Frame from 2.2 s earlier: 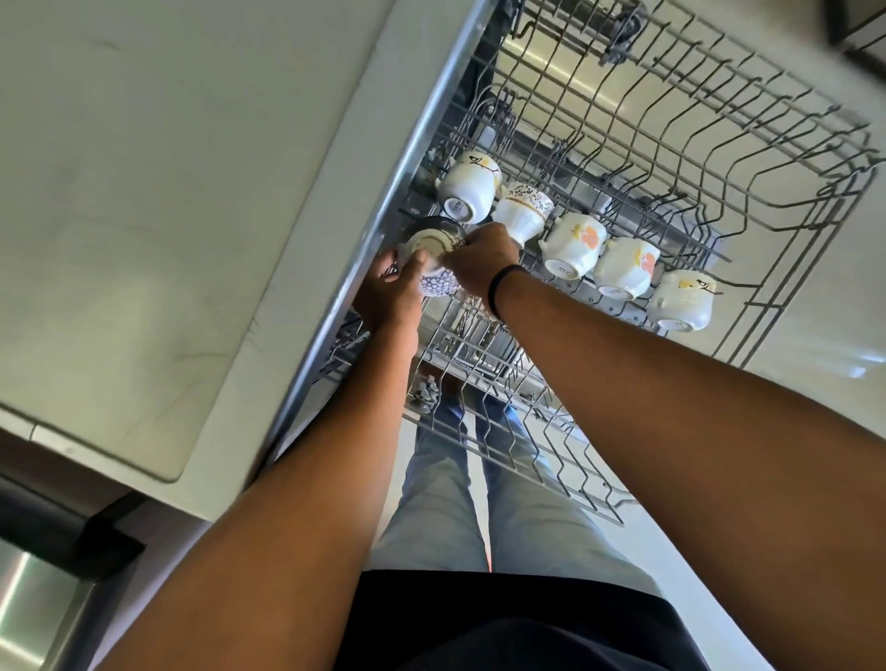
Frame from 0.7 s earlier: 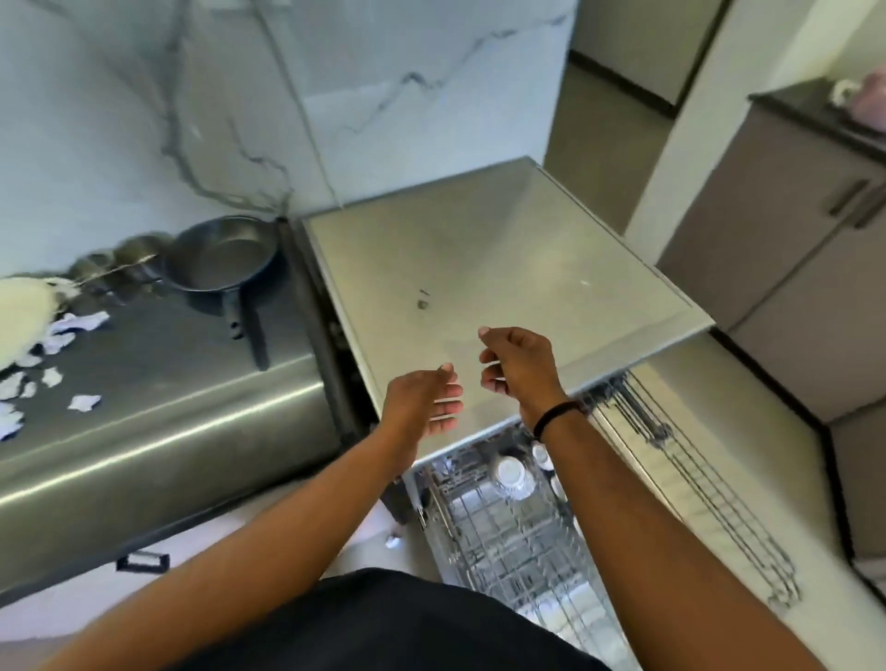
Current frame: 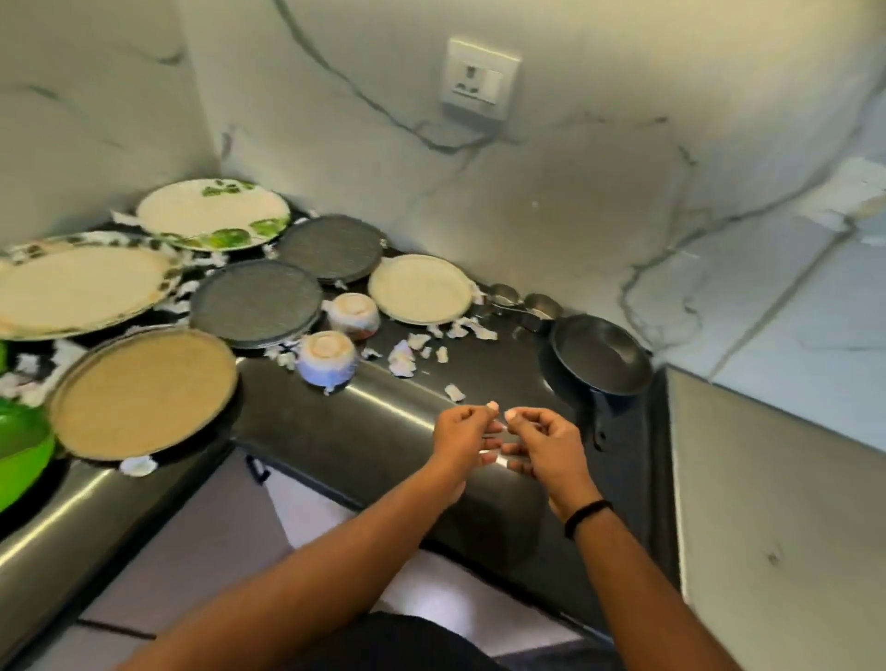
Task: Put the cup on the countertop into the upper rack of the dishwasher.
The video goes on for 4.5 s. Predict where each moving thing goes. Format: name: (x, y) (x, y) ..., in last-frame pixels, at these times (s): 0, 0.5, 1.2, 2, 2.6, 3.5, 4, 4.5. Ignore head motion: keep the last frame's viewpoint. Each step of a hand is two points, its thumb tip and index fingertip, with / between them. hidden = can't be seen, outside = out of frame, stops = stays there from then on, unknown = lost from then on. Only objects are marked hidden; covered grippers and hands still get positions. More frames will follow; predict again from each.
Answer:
white cup with blue pattern: (327, 358) (327, 358) (328, 350) (337, 312) (423, 312) outside outside outside
left hand: (495, 407)/(500, 419) (360, 362)/(364, 370) (337, 370)/(312, 339) (336, 333)/(308, 291) (417, 307)/(404, 286) outside outside outside
right hand: (506, 415)/(507, 417) (381, 355)/(385, 356) (337, 352)/(342, 358) (341, 308)/(360, 312) (420, 312)/(443, 313) outside outside outside

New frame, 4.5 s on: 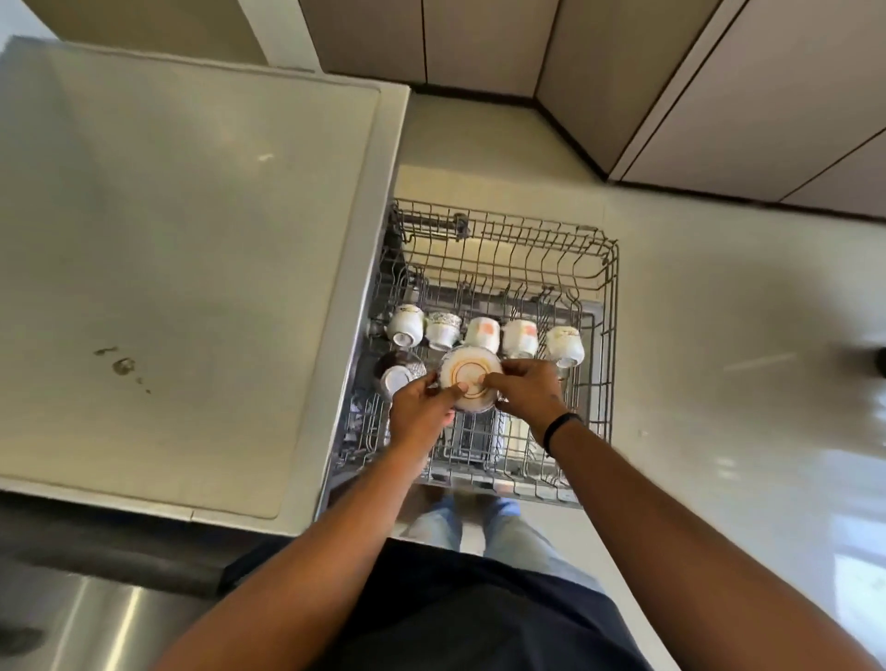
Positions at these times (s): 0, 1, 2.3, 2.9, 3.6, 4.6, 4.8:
white cup with blue pattern: (471, 378) (453, 383) stops
left hand: (464, 388)/(456, 382) (438, 387)/(430, 398) (417, 339)/(425, 352) outside outside outside outside
right hand: (479, 384)/(488, 372) (458, 376)/(468, 378) (434, 325)/(444, 339) outside outside outside outside

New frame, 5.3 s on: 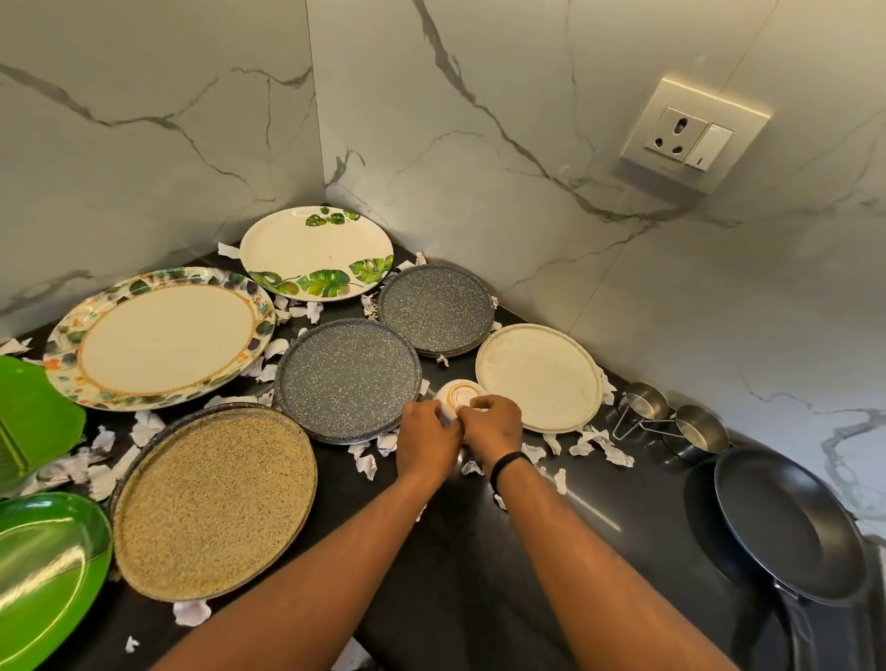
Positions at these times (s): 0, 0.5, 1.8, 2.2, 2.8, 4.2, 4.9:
white cup with red flowers: (461, 403) (464, 403) (656, 537) outside hidden outside outside
left hand: (453, 417)/(449, 427) (464, 411)/(442, 400) (656, 543)/(640, 519) outside unknown
right hand: (454, 410)/(460, 404) (468, 415)/(474, 425) (671, 551)/(684, 536) outside unknown

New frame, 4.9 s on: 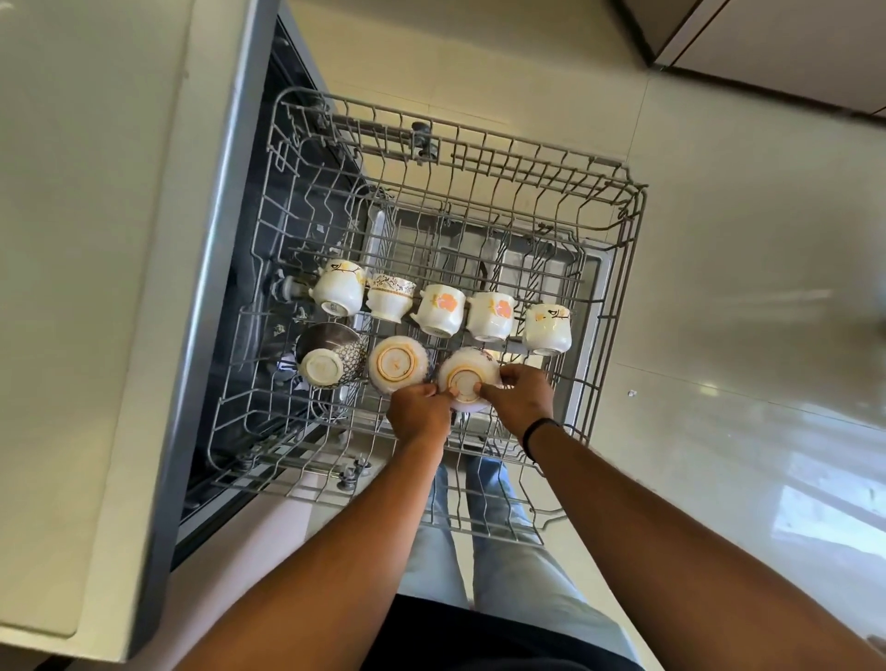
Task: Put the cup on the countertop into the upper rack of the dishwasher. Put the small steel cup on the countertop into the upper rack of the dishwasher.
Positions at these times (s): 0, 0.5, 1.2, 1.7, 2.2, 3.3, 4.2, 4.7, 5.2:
left hand: (457, 394)/(441, 389) (464, 386)/(448, 388) (448, 383)/(430, 377) (281, 446)/(275, 433) outside outside outside outside outside
right hand: (476, 389)/(496, 374) (484, 383)/(488, 388) (499, 378)/(509, 381) (322, 400)/(321, 416) outside outside outside outside outside

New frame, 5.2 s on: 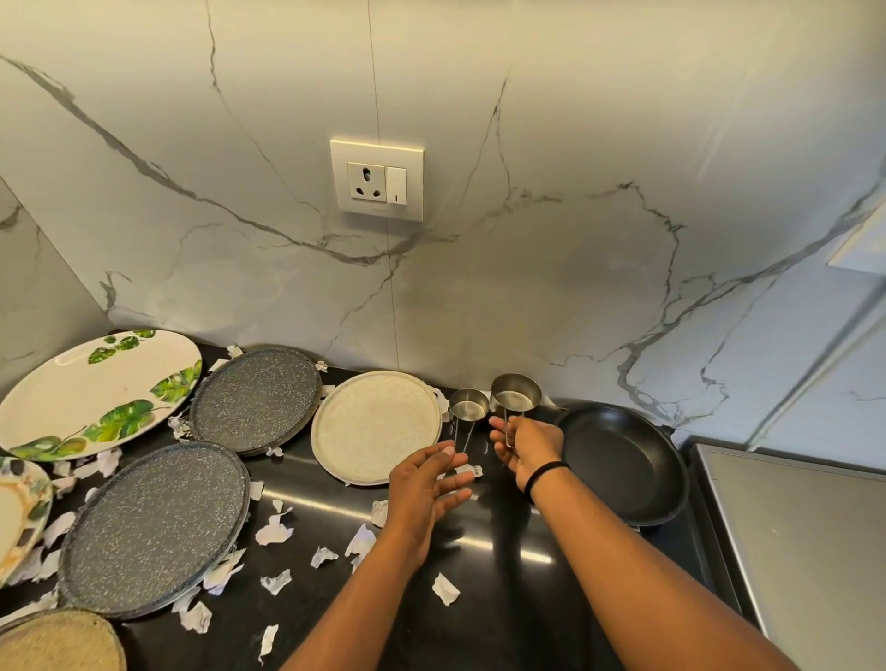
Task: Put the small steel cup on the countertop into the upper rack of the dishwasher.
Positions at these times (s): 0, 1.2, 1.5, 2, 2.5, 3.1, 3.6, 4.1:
larger steel measuring cup: (515, 396) outside outside outside outside outside outside outside
left hand: (452, 451)/(454, 445) outside outside outside outside outside outside outside
right hand: (512, 424)/(502, 419) outside outside unknown

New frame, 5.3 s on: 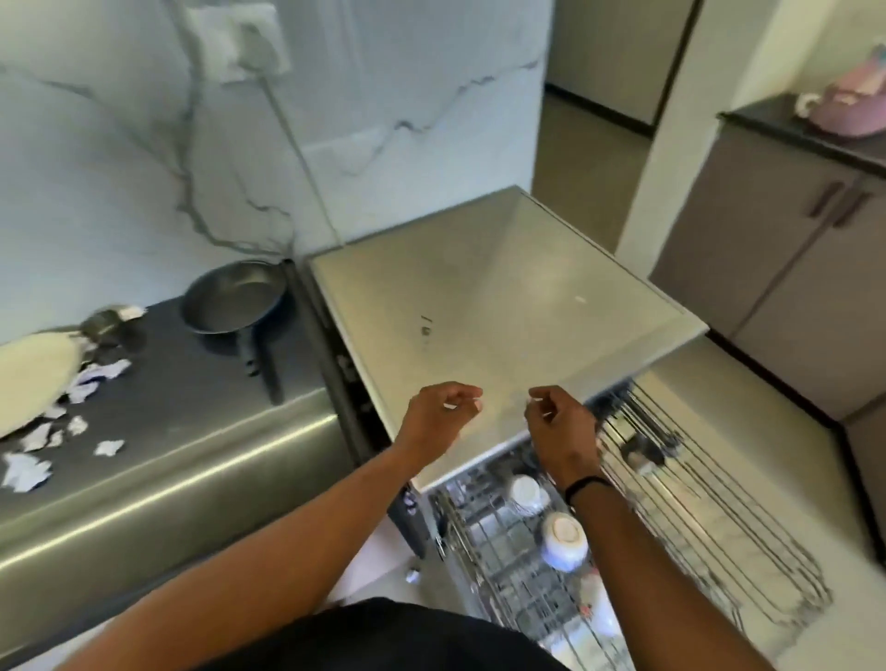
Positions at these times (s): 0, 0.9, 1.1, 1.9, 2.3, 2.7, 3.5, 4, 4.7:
small steel measuring cup: (104, 329) (104, 329) (104, 329) (98, 330) (84, 318) (200, 306) (531, 474) (645, 521) (713, 541)
left hand: (479, 400)/(483, 394) (72, 376)/(76, 366) (56, 376)/(59, 366) (49, 365)/(48, 355) (12, 334)/(40, 332) (118, 297)/(149, 301) (519, 449)/(526, 455) (641, 499)/(641, 501) (726, 568)/(706, 526)
right hand: (532, 403)/(531, 395) (97, 374)/(91, 366) (77, 365)/(77, 357) (89, 356)/(87, 352) (117, 329)/(95, 328) (237, 324)/(214, 319) (613, 535)/(595, 513) (739, 592)/(718, 574) (779, 604)/(769, 583)

